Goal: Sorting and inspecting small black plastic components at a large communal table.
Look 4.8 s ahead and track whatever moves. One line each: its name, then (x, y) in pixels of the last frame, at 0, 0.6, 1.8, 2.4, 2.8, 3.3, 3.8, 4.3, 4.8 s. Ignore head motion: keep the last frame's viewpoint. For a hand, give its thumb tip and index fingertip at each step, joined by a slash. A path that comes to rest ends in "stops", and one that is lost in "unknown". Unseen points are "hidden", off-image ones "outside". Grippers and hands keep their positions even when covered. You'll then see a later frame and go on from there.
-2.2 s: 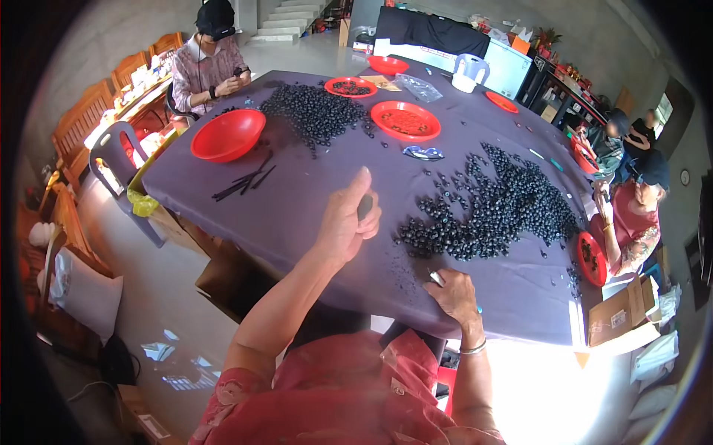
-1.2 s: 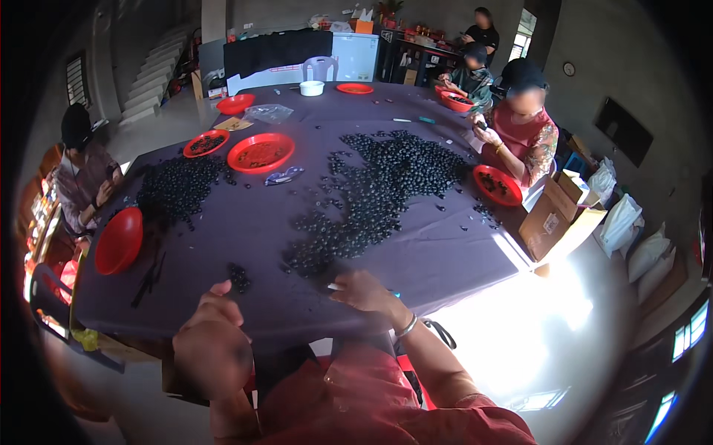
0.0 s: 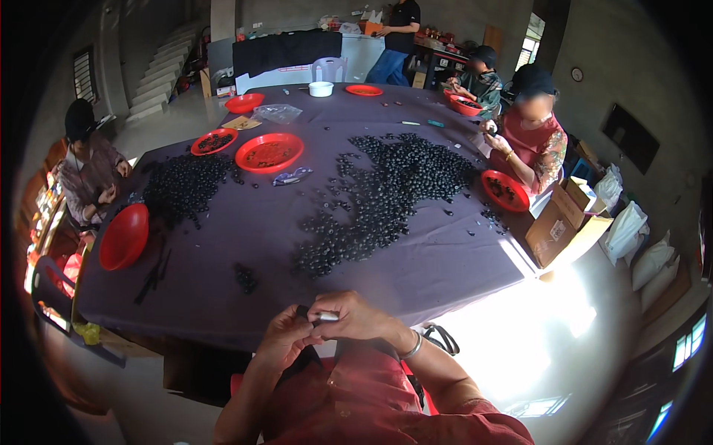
craft knife with teal handle: (329, 317) (334, 310) (319, 298) (329, 311) (331, 273) (317, 290) (322, 307) stops
small black plastic component: hidden hidden (325, 325) (311, 326) hidden hidden hidden hidden hidden
left hand: (310, 324)/(311, 317) (306, 321)/(309, 307) (307, 319)/(306, 315) (305, 321)/(309, 314) (270, 295)/(262, 295) (290, 297)/(295, 294) (294, 304)/(298, 304) (297, 311)/(302, 306) (297, 314)/(297, 311)
right hand: (316, 335)/(314, 321) (312, 323)/(311, 320) (314, 303)/(310, 296) (311, 322)/(311, 324) (325, 282)/(327, 274) (299, 305)/(300, 299) (304, 316)/(304, 311) (305, 318)/(304, 308) (303, 318)/(303, 315)

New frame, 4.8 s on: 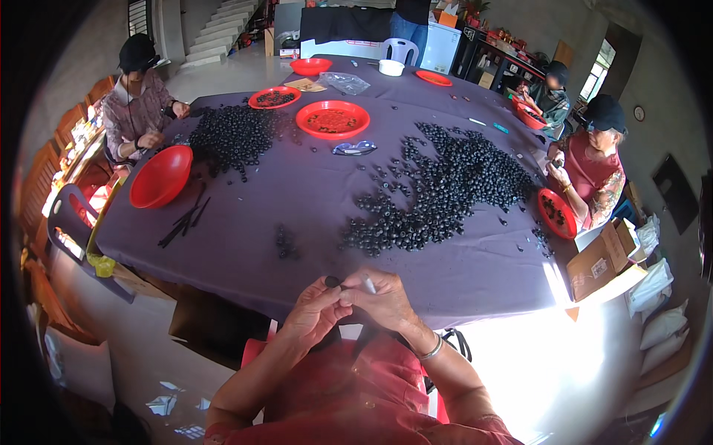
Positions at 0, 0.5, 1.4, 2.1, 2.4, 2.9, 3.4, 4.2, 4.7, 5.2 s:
craft knife with teal handle: (370, 286) (374, 273) (356, 289) (369, 262) (365, 286) (368, 260) (341, 249) (370, 291) stops
left hand: (337, 288)/(337, 285) (329, 275)/(329, 270) (327, 279)/(328, 272) (337, 285)/(338, 283) (338, 284)/(339, 277) (325, 279)/(325, 276) (304, 258)/(297, 254) (339, 285)/(343, 282) stops
right hand: (343, 293)/(345, 291) (356, 279)/(357, 270) (342, 295)/(345, 276) (364, 263)/(362, 266) (345, 296)/(346, 284) (358, 265)/(364, 265) (342, 256)/(343, 248) (346, 298)/(350, 286) (350, 292)/(348, 292) (349, 296)/(348, 297)

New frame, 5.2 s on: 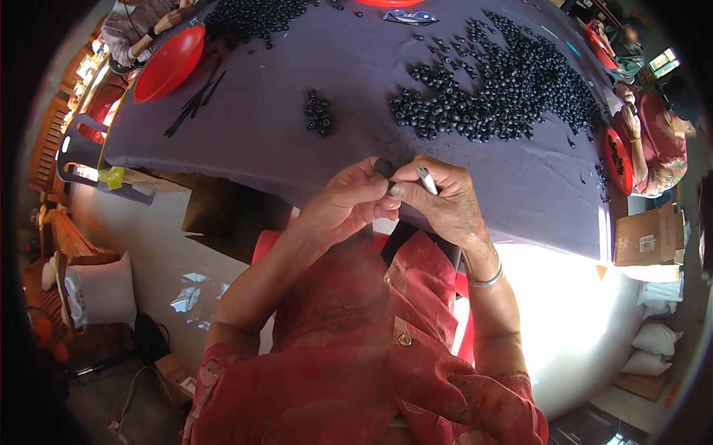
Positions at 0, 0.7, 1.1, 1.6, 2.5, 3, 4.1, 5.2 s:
craft knife with teal handle: (428, 181) (403, 192) (397, 188) (427, 161) (438, 129) (416, 189) (439, 178) (400, 189)
small black plastic component: (392, 189) (382, 178) (381, 176) (396, 186) hidden hidden hidden hidden
left hand: (383, 178)/(392, 176) (371, 165)/(380, 155) (372, 167)/(379, 157) (392, 180)/(399, 168) (332, 122)/(321, 113) (392, 174)/(395, 164) (387, 190)/(395, 168) (387, 193)/(388, 187)
right hand: (395, 188)/(394, 190) (397, 198)/(396, 171) (389, 198)/(392, 171) (419, 166)/(417, 152) (429, 139)/(439, 133) (393, 188)/(406, 170) (408, 183)/(404, 181) (399, 192)/(399, 182)

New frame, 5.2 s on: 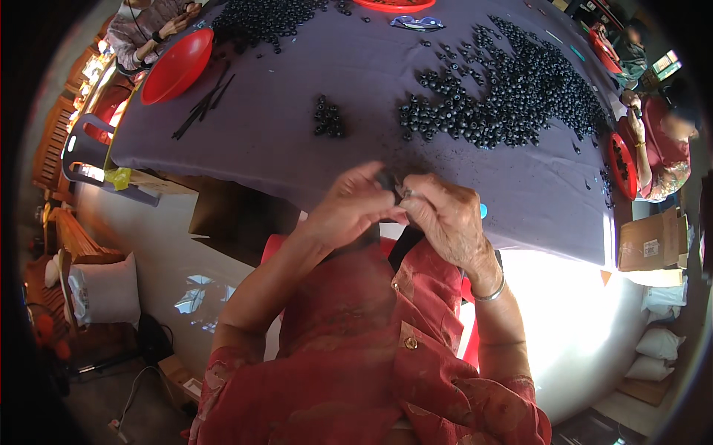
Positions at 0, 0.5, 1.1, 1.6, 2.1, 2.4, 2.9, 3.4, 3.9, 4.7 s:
craft knife with teal handle: (409, 195) (431, 202) (427, 184) (442, 131) (447, 162) (445, 189) (437, 199) (446, 176) (409, 199) (429, 181)
small black plastic component: (397, 197) (403, 200) (409, 206) hidden hidden hidden hidden hidden hidden hidden
left hand: (396, 199)/(397, 192) (398, 193)/(395, 186) (400, 194)/(401, 185) (345, 129)/(333, 122) (408, 167)/(413, 169) (408, 183)/(412, 181) (404, 193)/(405, 189) (385, 178)/(383, 173) (380, 178)/(377, 174) (394, 185)/(396, 184)
right hand: (408, 197)/(408, 188) (405, 209)/(405, 189) (413, 186)/(416, 192) (428, 135)/(445, 132) (415, 169)/(419, 165) (414, 194)/(418, 182) (408, 207)/(414, 195) (415, 180)/(415, 170) (399, 205)/(404, 184) (428, 171)/(415, 173)

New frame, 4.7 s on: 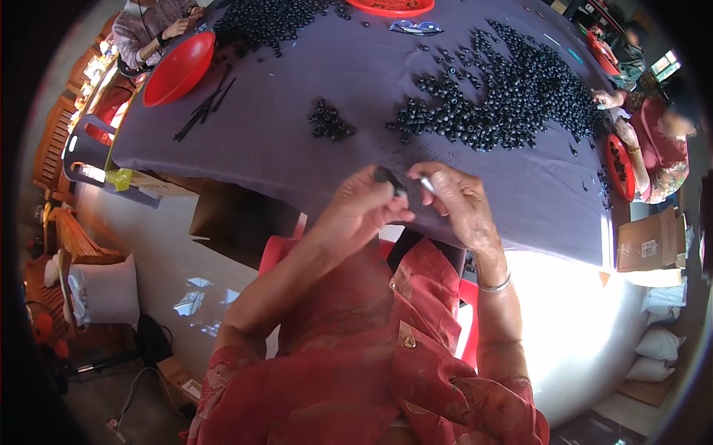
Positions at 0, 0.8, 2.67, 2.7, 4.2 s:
craft knife with teal handle: (428, 185) (434, 151) (417, 197) stops
left hand: (393, 189)/(396, 187) (356, 159)/(349, 153) (378, 181)/(380, 177) (377, 180)/(378, 177) (388, 192)/(389, 185)
right hand: (427, 175)/(414, 177) (423, 159)/(437, 159) (408, 203)/(410, 178) (404, 204)/(408, 180) (393, 200)/(395, 198)

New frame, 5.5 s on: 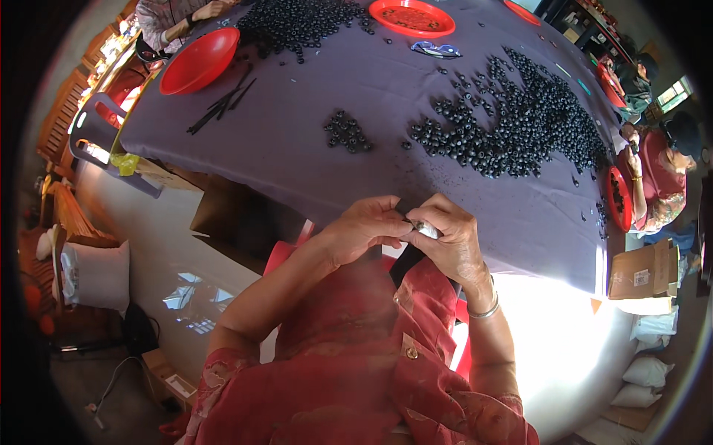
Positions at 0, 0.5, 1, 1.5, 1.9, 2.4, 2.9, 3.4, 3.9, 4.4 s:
craft knife with teal handle: (427, 229) (432, 227) (441, 221) (418, 222) (420, 214) (431, 225) (434, 211) (413, 140) (413, 199) (434, 211)
left hand: (406, 222)/(406, 215) (402, 219)/(407, 203) (396, 204)/(396, 200) (394, 202)/(406, 186) (399, 209)/(402, 207) (402, 213)/(402, 202) (403, 216)/(406, 209) (356, 156)/(349, 149) (391, 189)/(392, 183) (395, 204)/(400, 199)
right hand: (410, 230)/(412, 217) (407, 232)/(411, 218) (420, 225)/(426, 199) (411, 230)/(419, 204) (411, 224)/(418, 204) (403, 227)/(408, 211) (408, 211)/(407, 220) (410, 150)/(417, 142) (403, 197)/(403, 184) (401, 219)/(402, 210)

